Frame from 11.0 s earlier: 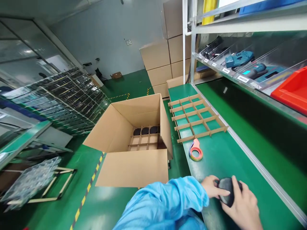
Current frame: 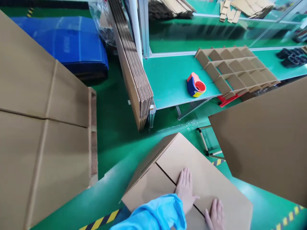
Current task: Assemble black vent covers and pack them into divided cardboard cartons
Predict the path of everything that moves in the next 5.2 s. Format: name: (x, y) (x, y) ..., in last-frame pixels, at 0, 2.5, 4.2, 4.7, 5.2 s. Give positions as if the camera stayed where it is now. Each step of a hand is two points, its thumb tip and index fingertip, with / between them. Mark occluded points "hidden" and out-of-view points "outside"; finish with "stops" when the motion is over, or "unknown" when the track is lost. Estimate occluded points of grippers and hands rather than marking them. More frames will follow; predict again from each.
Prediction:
brown cardboard carton: (187, 188) (195, 197) (189, 187) (201, 190) (196, 204)
red and blue tape dispenser: (196, 86) (174, 174) (175, 184) (175, 183) outside
left hand: (198, 194)/(191, 173) (164, 184)/(166, 178) (156, 152)/(153, 154) (159, 148)/(157, 150) (160, 148)/(158, 140)
right hand: (206, 208)/(215, 194) (173, 182)/(174, 181) (175, 188)/(180, 193) (173, 184)/(174, 185) outside

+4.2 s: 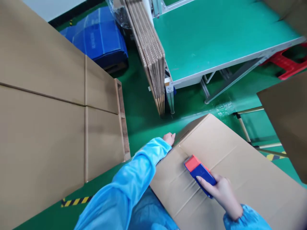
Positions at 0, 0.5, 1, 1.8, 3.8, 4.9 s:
brown cardboard carton: (221, 182) (240, 191) (229, 202) (256, 218) outside (232, 201)
red and blue tape dispenser: (200, 174) (197, 172) outside outside outside outside
left hand: (177, 136)/(174, 138) (180, 132)/(179, 134) (182, 132)/(178, 123) (249, 212)/(253, 195) outside outside
right hand: (199, 179)/(206, 186) (197, 174)/(199, 175) outside outside outside outside

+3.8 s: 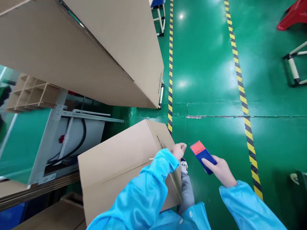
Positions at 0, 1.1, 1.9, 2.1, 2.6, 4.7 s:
brown cardboard carton: (127, 172) (135, 174) (139, 167) (139, 166) (129, 170) (134, 169)
red and blue tape dispenser: (203, 157) (171, 178) outside outside outside outside
left hand: (189, 146)/(188, 147) (149, 120)/(146, 113) (145, 121)/(144, 123) (145, 119)/(143, 121) (153, 215)/(156, 198) (91, 165)/(92, 164)
right hand: (202, 158)/(204, 162) (168, 178)/(173, 182) outside outside outside outside

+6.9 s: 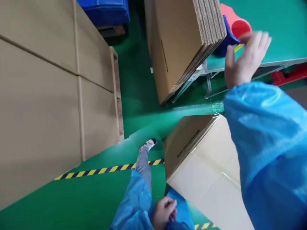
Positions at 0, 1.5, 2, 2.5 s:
brown cardboard carton: (211, 169) (207, 163) (209, 174) (217, 173)
left hand: (178, 201)/(175, 207) (170, 176)/(165, 175) (168, 170)/(164, 165) unknown
right hand: (225, 53)/(234, 51) (219, 111)/(215, 113) (204, 118)/(208, 115) (168, 173)/(164, 168)

